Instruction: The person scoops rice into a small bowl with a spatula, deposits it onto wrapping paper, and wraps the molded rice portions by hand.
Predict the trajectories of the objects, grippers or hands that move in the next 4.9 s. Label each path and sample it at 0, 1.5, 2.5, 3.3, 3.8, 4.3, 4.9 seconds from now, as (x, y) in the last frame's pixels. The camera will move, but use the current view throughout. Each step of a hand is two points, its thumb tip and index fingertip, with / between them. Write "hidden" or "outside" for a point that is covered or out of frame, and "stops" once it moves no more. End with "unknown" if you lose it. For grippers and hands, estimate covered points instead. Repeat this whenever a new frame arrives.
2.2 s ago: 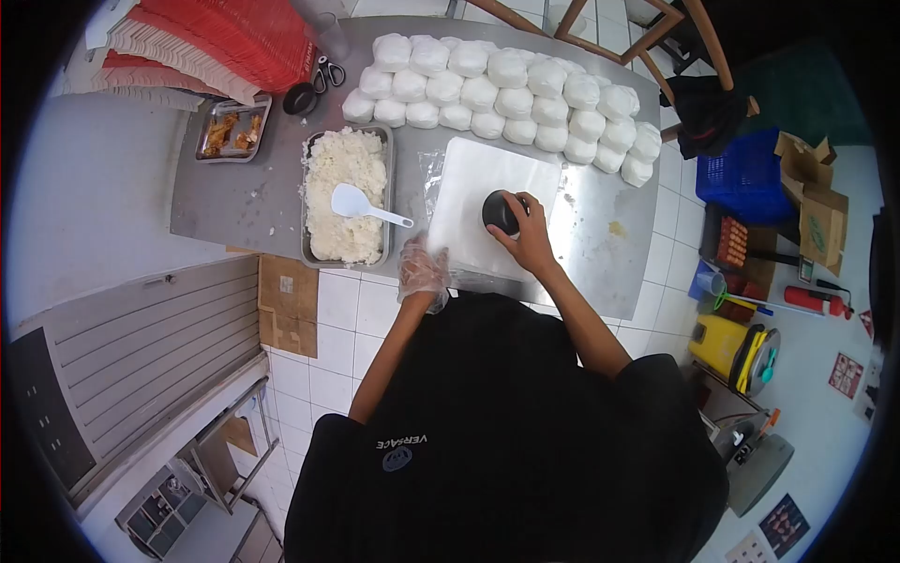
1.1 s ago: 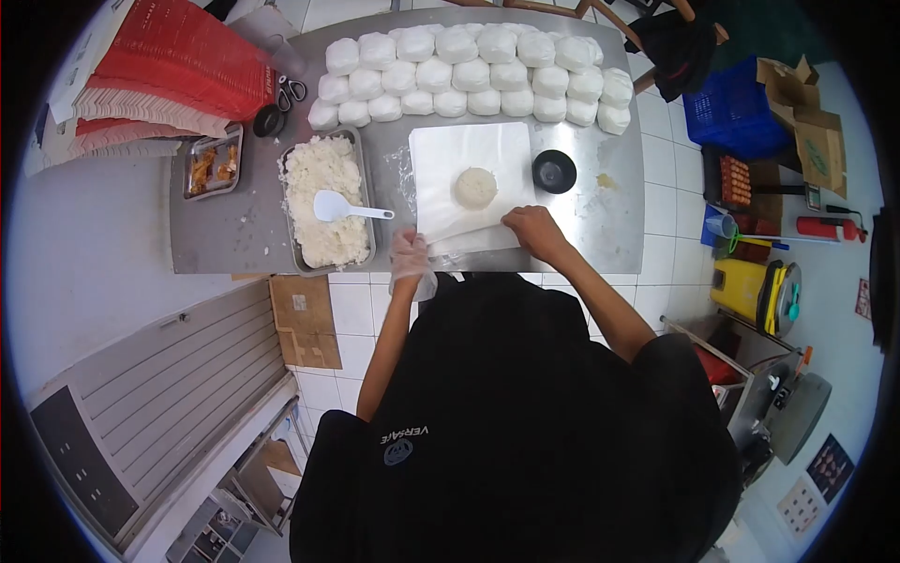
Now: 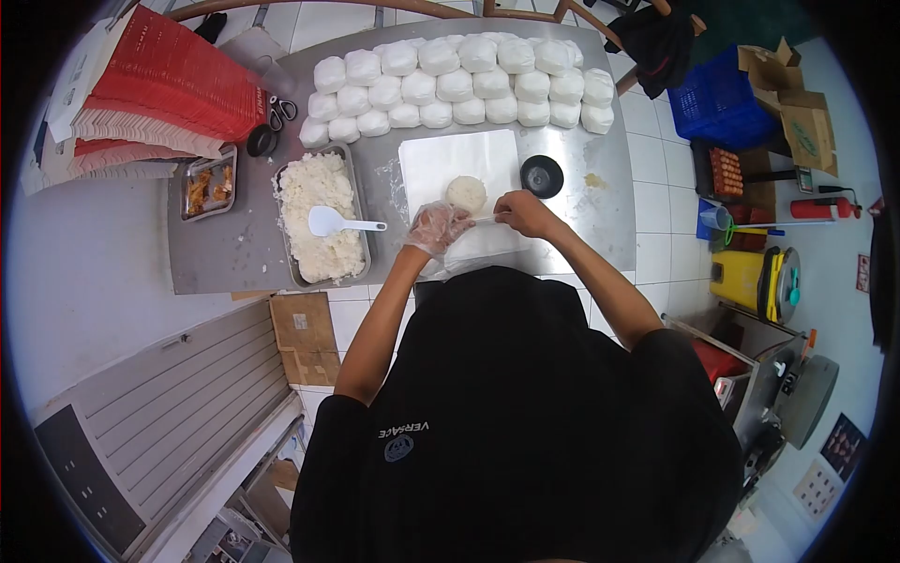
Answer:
left hand: (472, 224)/(465, 218) (475, 217)/(470, 214) (472, 215)/(468, 210) (428, 204)/(420, 198) (464, 216)/(471, 199) (462, 208)/(473, 197) (466, 202)/(466, 188)
right hand: (498, 218)/(499, 213) (506, 215)/(505, 212) (500, 207)/(500, 205) (512, 186)/(515, 196) (497, 171)/(508, 173) (480, 165)/(503, 155) (488, 158)/(481, 147)

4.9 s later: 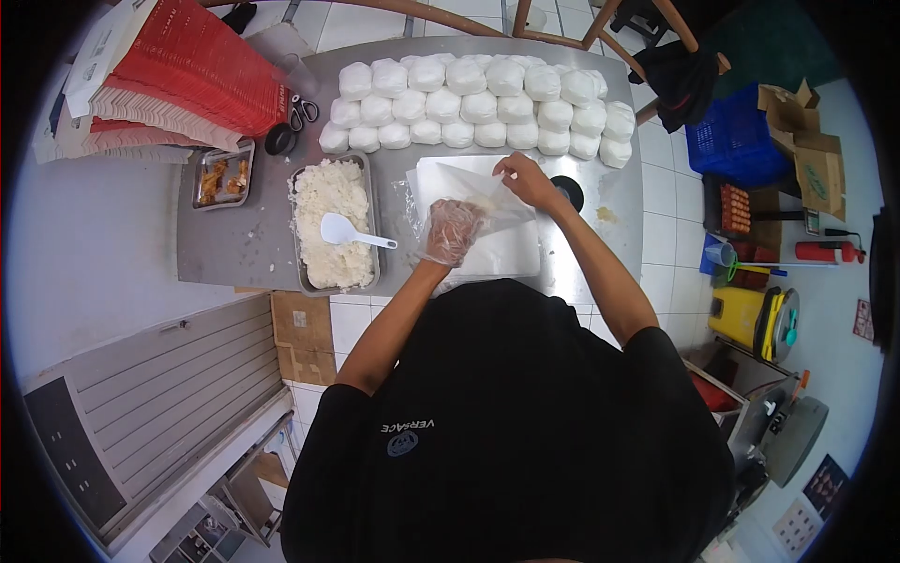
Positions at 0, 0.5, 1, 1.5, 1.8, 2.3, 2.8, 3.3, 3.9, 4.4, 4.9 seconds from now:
white wrapping paper sheet: (478, 196) (484, 202) (490, 212) (486, 213) (483, 213) (484, 211) (482, 212) (486, 215) (487, 216) (484, 203) (502, 196)
molded rice portion: (478, 210) (480, 206) (482, 212) (484, 213) (482, 213) (484, 211) (481, 212) (486, 215) (487, 216) (483, 202) (501, 197)
left hand: (480, 227)/(481, 212) (484, 217)/(483, 183) (484, 220)/(482, 213) (464, 233)/(474, 222) (466, 244)/(470, 229) (464, 221)/(455, 214) (464, 194)/(460, 189) (469, 226)/(468, 213) (473, 224)/(464, 208) (466, 189)/(475, 195) (483, 169)/(492, 177)
right hand: (506, 184)/(500, 172) (524, 198)/(512, 195) (528, 219)/(516, 213) (504, 247)/(502, 241) (501, 242)/(503, 228) (511, 218)/(508, 216) (503, 197)/(501, 187) (509, 226)/(508, 218) (509, 220)/(510, 217) (514, 199)/(504, 194) (512, 193)/(503, 191)

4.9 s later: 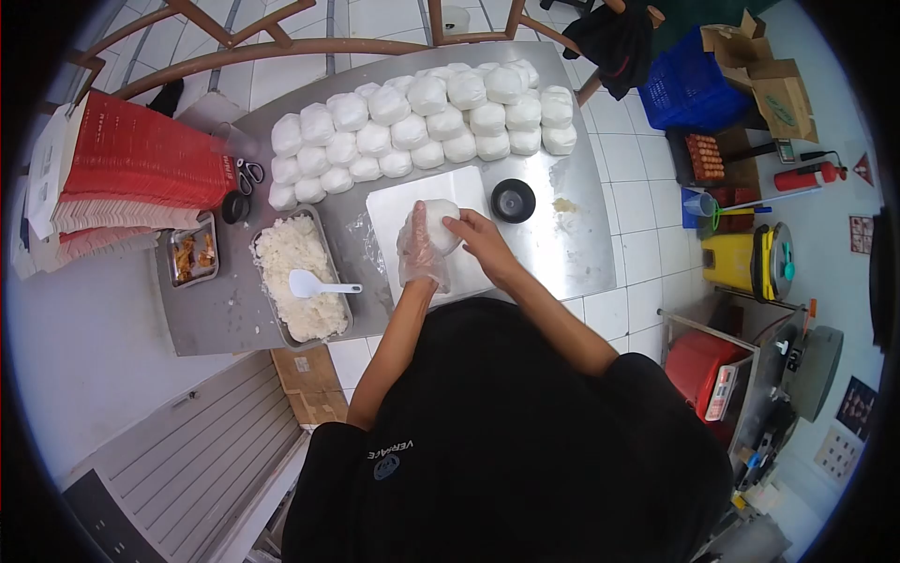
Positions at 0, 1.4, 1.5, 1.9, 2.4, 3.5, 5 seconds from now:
small black bowl: (512, 200) (502, 200) (470, 201) (280, 348) (276, 340) (276, 328) (258, 326)
white rice spatula: (318, 286) (318, 286) (318, 286) (313, 284) (330, 298) (303, 289) (305, 303)
white wrapping paper sheet: (440, 225) (486, 120) stops
left hand: (415, 203)/(429, 206) (433, 251)/(406, 231) (437, 273)/(399, 236) (310, 346)/(269, 332) (312, 341)/(287, 317) (313, 328)/(285, 311) (295, 331)/(259, 302)
right hand: (447, 221)/(442, 217) (521, 196)/(527, 192) (488, 203)/(487, 197) (322, 294)/(331, 277) (327, 315)/(334, 303) (307, 310)/(317, 307) (305, 300)/(314, 294)

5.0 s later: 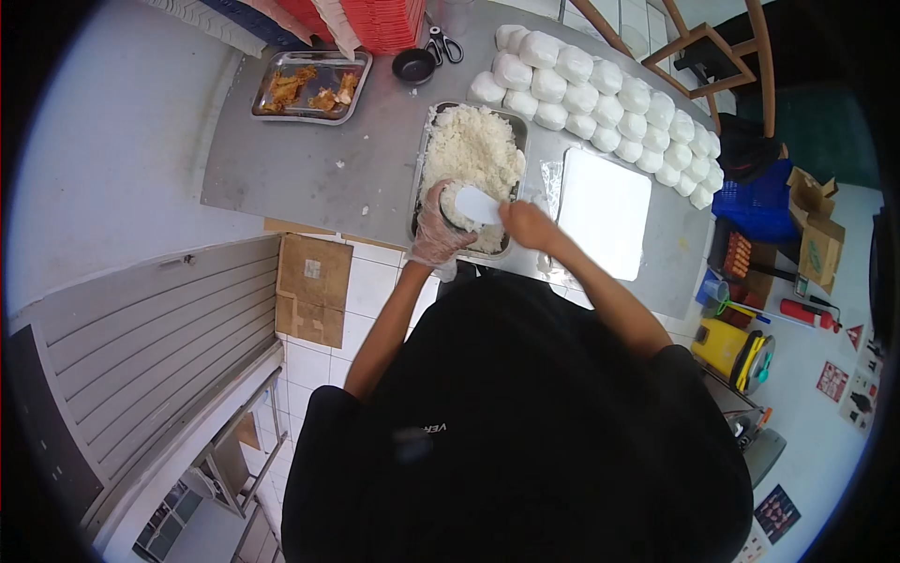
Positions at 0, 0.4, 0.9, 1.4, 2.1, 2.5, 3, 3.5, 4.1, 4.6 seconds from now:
small black bowl: (460, 208) (463, 209) (458, 218) (456, 193) (459, 207) (460, 213) (443, 209) (568, 233) (657, 213) (669, 233)
white rice spatula: (485, 210) (480, 214) (472, 221) (467, 193) (484, 213) (483, 212) (473, 210) (489, 191) stops
molded rice portion: hidden hidden hidden hidden hidden hidden hidden (572, 233) (629, 218) (629, 218)
left hand: (476, 235)/(449, 181) (480, 234)/(451, 184) (467, 241)/(443, 189) (468, 206)/(443, 168) (474, 234)/(453, 178) (473, 238)/(442, 177) (465, 226)/(419, 182) (578, 272)/(556, 198) (569, 253)/(550, 235) (553, 242)/(546, 244)
right hand: (503, 208)/(508, 208) (496, 222)/(502, 227) (485, 230)/(491, 230) (484, 206)/(488, 202) (496, 218)/(507, 222) (500, 213)/(507, 219) (490, 202)/(498, 211) (598, 217)/(567, 214) (652, 219)/(678, 199) (632, 270)/(637, 245)

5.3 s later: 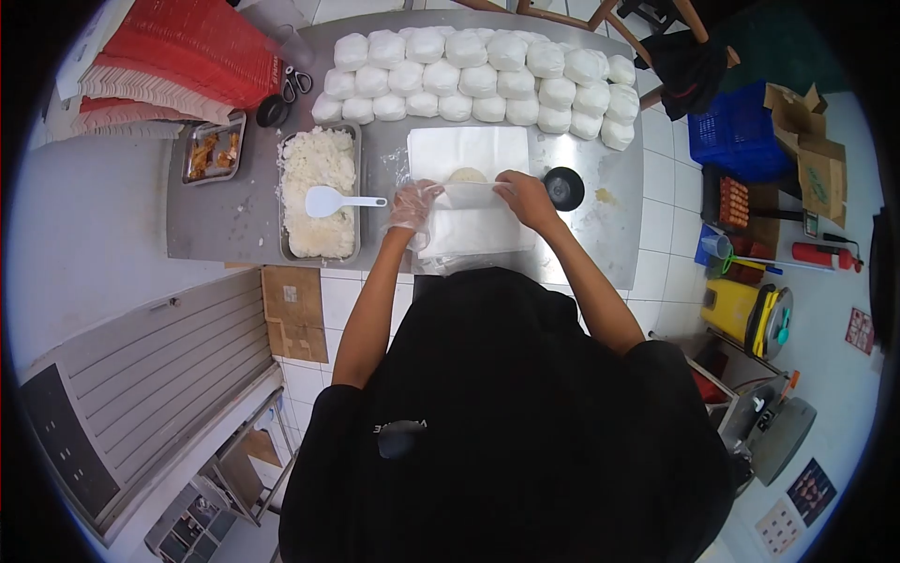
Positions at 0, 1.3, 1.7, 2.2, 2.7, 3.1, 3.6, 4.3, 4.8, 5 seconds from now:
left hand: (445, 196)/(443, 189) (464, 218)/(457, 188) (467, 242)/(454, 233) (466, 207)/(472, 186) (465, 201)/(473, 184) (478, 177)/(475, 144) (456, 210)/(462, 198) (444, 195)/(439, 190) (442, 163)/(437, 157) (444, 176)/(439, 175)
right hand: (499, 184)/(501, 182) (503, 184)/(507, 189) (504, 181)/(509, 184) (520, 179)/(517, 193) (476, 163)/(498, 144) (515, 183)/(508, 184) (492, 209)/(488, 202) (494, 196)/(491, 191) (499, 164)/(500, 150) (493, 183)/(490, 172)

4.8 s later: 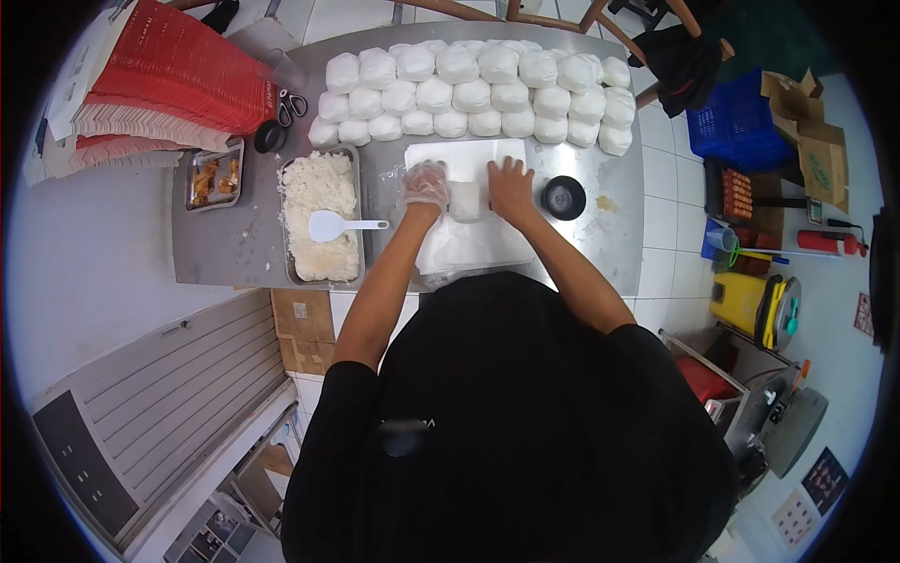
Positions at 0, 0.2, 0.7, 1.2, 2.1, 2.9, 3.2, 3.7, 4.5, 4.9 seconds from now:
small black bowl: (562, 197) (562, 197) (562, 197) (562, 197) (562, 197) (562, 199) (451, 220) (278, 247) stops
white rice spatula: (339, 225) (339, 225) (339, 225) (339, 225) (339, 225) (339, 225) (339, 225) (334, 228) (333, 196) (340, 203)
white wrapping paper sheet: (465, 201) (467, 204) (467, 206) (462, 200) (590, 113) (549, 103) stops
molded rice portion: (465, 201) (467, 204) (467, 206) (462, 202) (590, 112) hidden hidden hidden hidden hidden
left hand: (441, 181)/(436, 176) (443, 194)/(439, 193) (450, 219)/(446, 204) (452, 194)/(449, 188) (449, 176)/(450, 193) (441, 210)/(420, 187) (450, 253)/(407, 192) (291, 254)/(260, 240) (285, 252)/(261, 241) (288, 244)/(261, 238)
right hand: (497, 180)/(498, 165) (492, 199)/(488, 188) (496, 217)/(491, 186) (490, 210)/(486, 191) (600, 104)/(605, 114) (568, 201)/(584, 203) (462, 216)/(458, 204) (337, 244)/(347, 230) (335, 216)/(340, 205) (325, 210)/(338, 206)

